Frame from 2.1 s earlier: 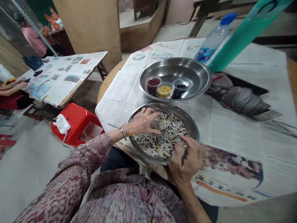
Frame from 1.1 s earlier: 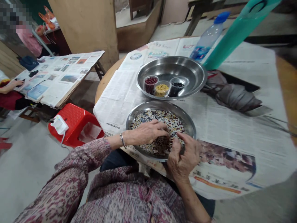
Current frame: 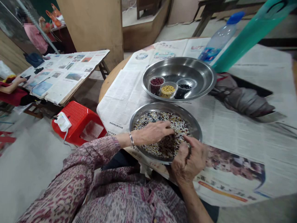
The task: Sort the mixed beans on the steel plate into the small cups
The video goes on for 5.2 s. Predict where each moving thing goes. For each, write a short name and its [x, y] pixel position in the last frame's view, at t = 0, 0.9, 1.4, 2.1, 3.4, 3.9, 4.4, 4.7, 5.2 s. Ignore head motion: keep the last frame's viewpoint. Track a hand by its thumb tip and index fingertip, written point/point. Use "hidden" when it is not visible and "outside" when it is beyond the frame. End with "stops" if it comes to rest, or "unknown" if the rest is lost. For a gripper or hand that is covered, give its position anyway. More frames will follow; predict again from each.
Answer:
left hand: [165, 133]/[171, 135] [163, 123]/[167, 125] [162, 142]/[169, 143] [163, 136]/[165, 138] [161, 136]/[163, 138] [155, 125]/[158, 127] [163, 147]/[170, 148] [170, 130]/[175, 131] [175, 149]/[185, 142]
right hand: [183, 145]/[182, 136] [189, 148]/[188, 135] [184, 147]/[184, 135] [183, 145]/[183, 135] [180, 144]/[180, 135] [180, 144]/[180, 135] [180, 143]/[180, 136] [181, 144]/[180, 136] [186, 147]/[184, 135]

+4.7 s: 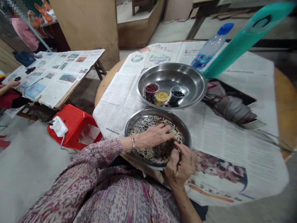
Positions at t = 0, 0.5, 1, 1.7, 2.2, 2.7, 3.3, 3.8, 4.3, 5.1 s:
left hand: [164, 137]/[169, 137] [169, 155]/[178, 148] [158, 138]/[155, 127] [143, 144]/[147, 145] [142, 141]/[145, 141] [139, 138]/[142, 134] [141, 138]/[143, 136] [144, 140]/[144, 137] [142, 140]/[144, 137] [137, 139]/[143, 135]
right hand: [174, 152]/[174, 143] [179, 155]/[177, 143] [177, 154]/[176, 143] [168, 151]/[165, 145] [155, 144]/[152, 139] [138, 136]/[134, 127] [149, 154]/[147, 155] [148, 135]/[149, 129] [158, 149]/[155, 146] [140, 137]/[136, 131]

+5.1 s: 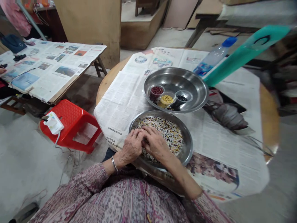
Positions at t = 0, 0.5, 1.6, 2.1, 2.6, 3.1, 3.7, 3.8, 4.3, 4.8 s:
left hand: [141, 140]/[148, 136] [143, 141]/[148, 138] [139, 141]/[147, 137] [142, 141]/[147, 138] [149, 153]/[151, 151] [160, 132]/[162, 133] [160, 150]/[165, 151] [165, 145]/[168, 146] [143, 136]/[145, 137] [144, 137]/[149, 136]
right hand: [144, 138]/[140, 132] [156, 137]/[159, 130] [152, 131]/[150, 127] [146, 153]/[143, 149] [171, 144]/[166, 139] [177, 145]/[174, 137] [179, 146]/[175, 137] [181, 146]/[176, 137] [173, 145]/[170, 140] [171, 142]/[169, 140]

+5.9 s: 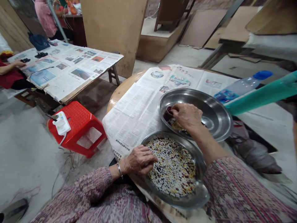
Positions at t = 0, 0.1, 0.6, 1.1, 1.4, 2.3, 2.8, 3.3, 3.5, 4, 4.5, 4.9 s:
left hand: [153, 164]/[156, 163] [153, 164]/[156, 163] [152, 162]/[156, 161] [155, 160]/[157, 157] [155, 160]/[158, 158] [154, 160]/[156, 156] [155, 160]/[156, 157] [155, 159]/[157, 158] stops
right hand: [172, 109]/[171, 110] [172, 110]/[172, 110] [176, 123]/[173, 122] [161, 157]/[158, 156] [177, 152]/[177, 147] [156, 149]/[156, 143] [178, 157]/[175, 155] [164, 169]/[160, 170] [168, 183]/[161, 182] [167, 162]/[166, 157] [155, 171]/[148, 170] [178, 161]/[175, 156]

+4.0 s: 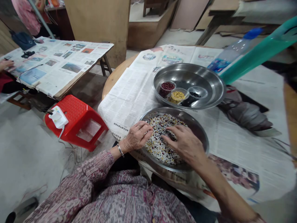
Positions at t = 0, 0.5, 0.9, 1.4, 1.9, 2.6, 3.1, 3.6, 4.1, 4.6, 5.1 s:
left hand: [152, 133]/[154, 133] [153, 134]/[154, 134] [152, 133]/[154, 133] [152, 132]/[154, 131] [151, 132]/[155, 132] [152, 132]/[154, 132] [152, 133]/[154, 133] [152, 132]/[155, 132] [151, 131]/[153, 132] [158, 153]/[160, 148] [184, 142]/[188, 128]
right hand: [165, 136]/[164, 133] [154, 146]/[147, 146] [175, 134]/[173, 130] [149, 136]/[143, 134] [164, 147]/[161, 139] [158, 134]/[157, 130] [174, 153]/[169, 155] [154, 124]/[158, 115] [170, 150]/[165, 152] [186, 137]/[179, 131] [203, 148]/[198, 142]

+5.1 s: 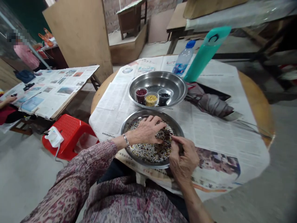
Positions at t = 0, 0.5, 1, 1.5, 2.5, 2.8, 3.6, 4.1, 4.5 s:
left hand: [164, 141]/[165, 127] [163, 147]/[164, 149] [159, 159]/[159, 158] [156, 140]/[155, 127] [148, 145]/[151, 146] [153, 146]/[158, 139] [153, 148]/[159, 150] [137, 143]/[139, 142] [137, 146]/[139, 144]
right hand: [175, 143]/[172, 138] [178, 143]/[175, 139] [177, 143]/[174, 139] [176, 142]/[174, 139] [176, 142]/[174, 139] [176, 142]/[174, 140] [175, 142]/[173, 140] [162, 142]/[160, 138] [146, 140]/[145, 139]

